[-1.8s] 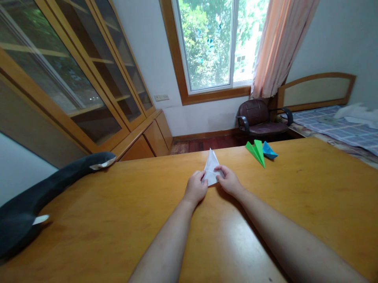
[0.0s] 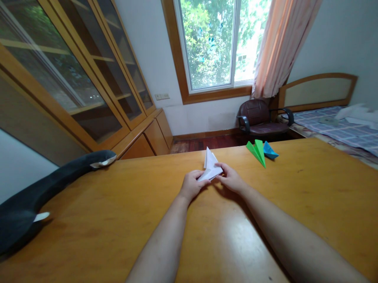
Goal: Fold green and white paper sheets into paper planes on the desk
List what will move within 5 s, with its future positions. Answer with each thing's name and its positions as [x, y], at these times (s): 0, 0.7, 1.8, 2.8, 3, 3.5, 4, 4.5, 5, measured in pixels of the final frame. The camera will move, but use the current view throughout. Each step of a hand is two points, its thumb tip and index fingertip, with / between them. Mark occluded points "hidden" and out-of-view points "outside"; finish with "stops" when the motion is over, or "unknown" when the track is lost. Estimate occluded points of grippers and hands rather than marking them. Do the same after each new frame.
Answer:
white folded paper sheet: [210, 168] [210, 167] [215, 180] [215, 179] [216, 178] [215, 179] [215, 177] [214, 168] [214, 168]
left hand: [210, 181]/[209, 176] [203, 179]/[207, 170] [208, 181]/[209, 184] [205, 180]/[204, 183] [205, 181]/[204, 184] [207, 180]/[208, 179] stops
right hand: [216, 177]/[214, 166] [215, 174]/[213, 170] [222, 178]/[221, 183] [224, 177]/[223, 181] [222, 177]/[222, 180] [220, 174]/[217, 175] [218, 174]/[214, 175] [215, 172]/[216, 178] [215, 173]/[216, 178]

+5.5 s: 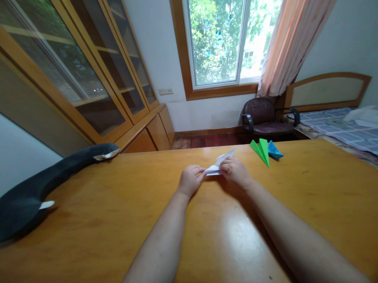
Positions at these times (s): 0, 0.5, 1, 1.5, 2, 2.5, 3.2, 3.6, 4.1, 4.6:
left hand: [206, 173]/[207, 171] [205, 173]/[205, 174] [204, 176]/[205, 179] [206, 181]/[207, 183] [210, 179]/[210, 182] [210, 176]/[210, 178] [209, 172]/[210, 164] [210, 171]/[211, 164] [205, 174]/[207, 163] [200, 173]/[202, 162]
right hand: [221, 169]/[222, 175] [221, 169]/[222, 175] [221, 170]/[222, 176] [221, 172]/[222, 178] [219, 172]/[220, 176] [216, 173]/[219, 178] [213, 174]/[216, 180] [213, 175]/[213, 179] [222, 170]/[223, 175] [225, 168]/[224, 172]

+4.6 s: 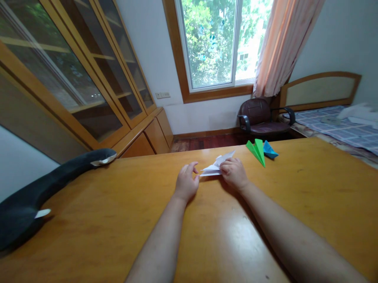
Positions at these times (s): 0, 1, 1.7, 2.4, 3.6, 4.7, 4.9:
white folded paper sheet: [216, 167] [207, 178] [208, 179] [204, 177] [205, 181] [207, 191] [207, 192]
left hand: [197, 176]/[198, 164] [209, 186]/[206, 172] [209, 179]/[207, 175] [206, 175]/[203, 168] [208, 175]/[206, 175] [203, 170]/[196, 165] [204, 171]/[198, 166]
right hand: [221, 169]/[220, 174] [212, 176]/[210, 176] [211, 175]/[211, 173] [211, 173]/[210, 170] [210, 175]/[212, 177] [209, 183]/[211, 186] [210, 183]/[212, 186]

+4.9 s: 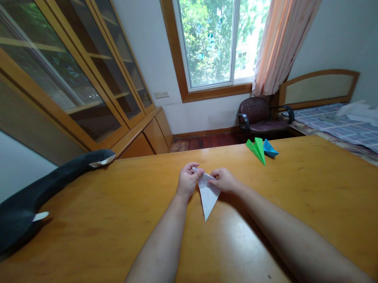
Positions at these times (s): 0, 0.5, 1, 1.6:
white folded paper sheet: [207, 192] [208, 196] [208, 198] [208, 200]
left hand: [204, 171]/[198, 166] [203, 170]/[202, 174] [207, 171]/[204, 177] [202, 168]/[202, 173]

